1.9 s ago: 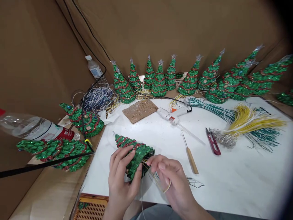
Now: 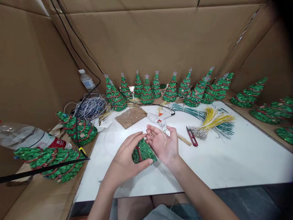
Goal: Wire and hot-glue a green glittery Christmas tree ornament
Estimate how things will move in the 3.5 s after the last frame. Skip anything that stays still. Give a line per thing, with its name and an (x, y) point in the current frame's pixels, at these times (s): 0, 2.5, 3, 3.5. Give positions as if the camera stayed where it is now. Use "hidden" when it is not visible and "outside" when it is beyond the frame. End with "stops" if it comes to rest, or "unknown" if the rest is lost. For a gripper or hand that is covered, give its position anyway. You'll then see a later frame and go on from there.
green glittery Christmas tree ornament with wires: (141, 152) hidden hidden (121, 152)

